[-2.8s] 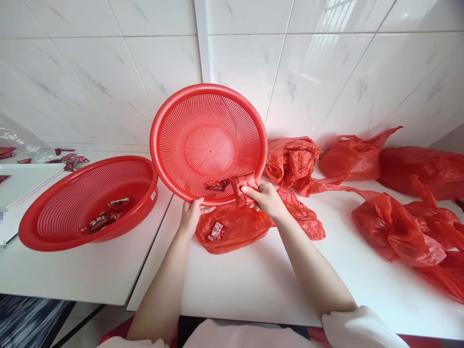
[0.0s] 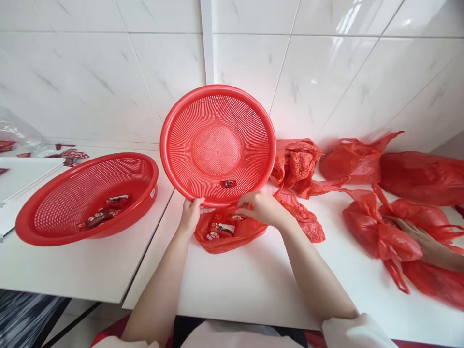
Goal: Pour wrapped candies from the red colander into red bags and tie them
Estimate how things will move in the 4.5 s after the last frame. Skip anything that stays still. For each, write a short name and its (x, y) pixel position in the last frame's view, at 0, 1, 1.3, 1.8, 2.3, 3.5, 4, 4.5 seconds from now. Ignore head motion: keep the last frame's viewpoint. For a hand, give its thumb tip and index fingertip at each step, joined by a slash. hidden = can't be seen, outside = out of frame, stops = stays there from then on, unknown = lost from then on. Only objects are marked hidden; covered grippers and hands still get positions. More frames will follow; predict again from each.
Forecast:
red plastic colander: (218, 146) (225, 147) (213, 147) (253, 114) (367, 37) (32, 278) (91, 200) (64, 203)
red plastic colander: (89, 198) (89, 198) (89, 198) (89, 198) (133, 175) hidden (217, 166) (217, 166)
dark red wrapped candy: (228, 184) (241, 206) (239, 214) (239, 214) (239, 214) (239, 214) (239, 214) hidden
left hand: (204, 197)/(205, 194) (202, 197)/(202, 196) (197, 196)/(197, 191) (152, 212)/(129, 202) (135, 210)/(108, 211) unknown
right hand: (238, 211)/(240, 212) (238, 201)/(231, 198) (252, 198)/(241, 192) (279, 180)/(289, 171) (328, 174)/(349, 163) (136, 253)/(142, 229) (132, 222)/(132, 197) (217, 216)/(212, 198)

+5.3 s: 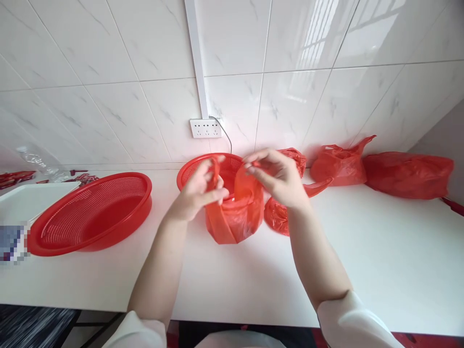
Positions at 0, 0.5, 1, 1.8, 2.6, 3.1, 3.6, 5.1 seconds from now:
red plastic bag: (233, 211) (218, 223) (211, 226) (220, 228) (225, 219) (224, 207) (240, 216) (385, 212)
left hand: (229, 193)/(227, 164) (225, 189)/(231, 200) (214, 185)/(227, 184) (232, 211)/(239, 194) (228, 201)/(232, 194) (202, 187)/(206, 202) (217, 201)/(220, 205) unknown
right hand: (252, 169)/(247, 165) (238, 194)/(231, 188) (251, 181)/(250, 181) (230, 211)/(222, 180) (242, 182)/(247, 189) (283, 158)/(278, 179) (283, 165)/(280, 179) (379, 200)/(383, 195)

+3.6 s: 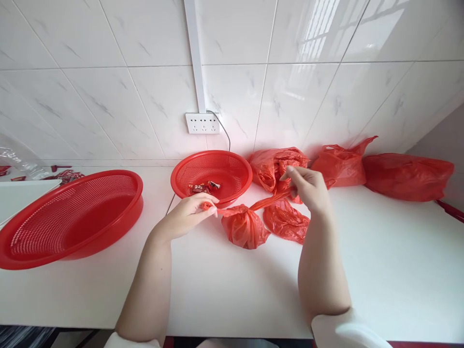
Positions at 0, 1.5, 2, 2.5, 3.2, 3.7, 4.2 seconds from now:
red plastic bag: (245, 227) (391, 218) (401, 219) stops
red plastic bag: (286, 221) (286, 221) (286, 221) (276, 230) (265, 243) (250, 238) (225, 242)
right hand: (291, 168)/(286, 183) (387, 206)/(390, 201) (306, 209)/(304, 206) (274, 211)/(270, 211) (299, 208)/(282, 221) unknown

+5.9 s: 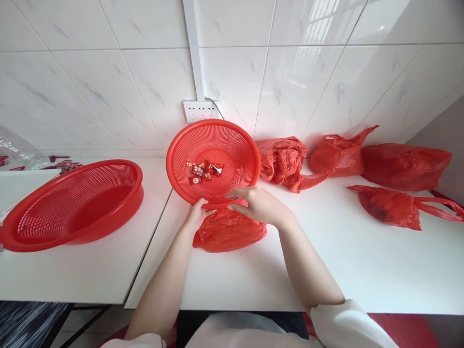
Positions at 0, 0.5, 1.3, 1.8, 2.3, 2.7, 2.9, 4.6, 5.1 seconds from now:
red plastic colander: (213, 163) (222, 154) (219, 155) (233, 157) (217, 154) (213, 153) (229, 157) (241, 161) (217, 156)
red, yellow and white snack packet: (216, 169) (227, 179) (229, 185) (239, 186) (228, 183) (226, 182) (237, 187) (244, 194) (231, 187)
dark red wrapped candy: hidden (220, 189) (239, 200) (232, 219) stops
red candy with round white label: hidden (209, 191) (206, 193) (216, 196) (232, 200) (221, 223) stops
red candy with gold lettering: hidden (205, 182) (204, 186) (214, 185) (205, 186) (203, 185) (213, 188) hidden hidden
left hand: (210, 199)/(212, 194) (216, 204)/(220, 198) (214, 203)/(216, 198) (219, 207)/(221, 199) (212, 203)/(216, 198) (209, 202)/(213, 197) (215, 206)/(219, 205) (223, 211)/(225, 212) (212, 202)/(217, 202)
right hand: (233, 204)/(226, 198) (228, 198)/(229, 181) (237, 207)/(233, 205) (223, 199)/(215, 188) (229, 197)/(223, 192) (227, 195)/(222, 196) (219, 207)/(218, 196) (221, 205)/(215, 196) (230, 207)/(218, 200)

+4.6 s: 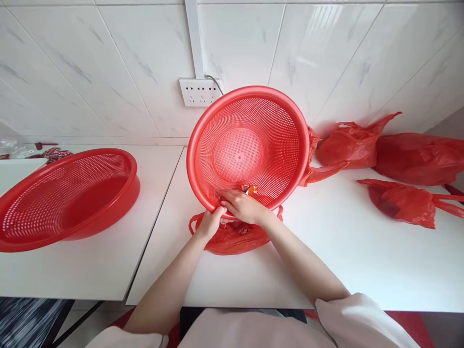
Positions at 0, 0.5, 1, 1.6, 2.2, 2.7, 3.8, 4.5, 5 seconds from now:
red plastic colander: (247, 153) (219, 146) (227, 147) (236, 150) (221, 153) (239, 151) (198, 161) stops
red, yellow and white snack packet: (249, 189) (235, 182) (236, 183) (243, 178) (231, 182) (239, 182) (234, 182) (226, 196) (233, 196)
red candy with gold lettering: hidden hidden hidden hidden (231, 201) (226, 233) stops
left hand: (226, 208)/(228, 209) (213, 198)/(219, 197) (218, 201)/(220, 199) (222, 204)/(226, 206) (214, 200)/(218, 199) (220, 203)/(223, 204) (180, 185)/(182, 183) (232, 210)/(231, 214) (234, 210)/(233, 212)
right hand: (224, 202)/(217, 191) (234, 205)/(221, 197) (242, 192)/(242, 199) (234, 194)/(230, 193) (238, 201)/(225, 198) (244, 188)/(246, 173) (243, 181)/(247, 183) (236, 186)/(233, 198) (230, 200)/(229, 207)

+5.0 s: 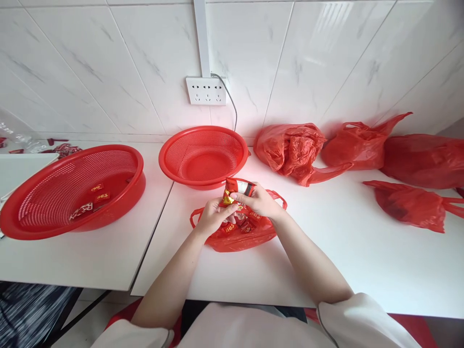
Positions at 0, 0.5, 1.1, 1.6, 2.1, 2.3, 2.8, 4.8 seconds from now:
red plastic colander: (203, 157) (203, 157) (203, 157) (203, 157) (203, 157) (203, 157) (203, 157) (91, 199)
red, yellow and white snack packet: (236, 192) (227, 192) (237, 194) (234, 204) (238, 208) (242, 203) (248, 219) (248, 219)
left hand: (237, 206)/(236, 209) (235, 202)/(232, 209) (228, 198)/(227, 210) (227, 198)/(233, 199) (230, 199)/(229, 211) (225, 197)/(225, 198) (125, 199)/(99, 199) unknown
right hand: (233, 196)/(233, 203) (235, 190)/(237, 192) (239, 187)/(242, 199) (238, 197)/(249, 209) (236, 202)/(240, 205) (243, 197)/(244, 203) (236, 186)/(232, 170) (139, 217)/(142, 197)

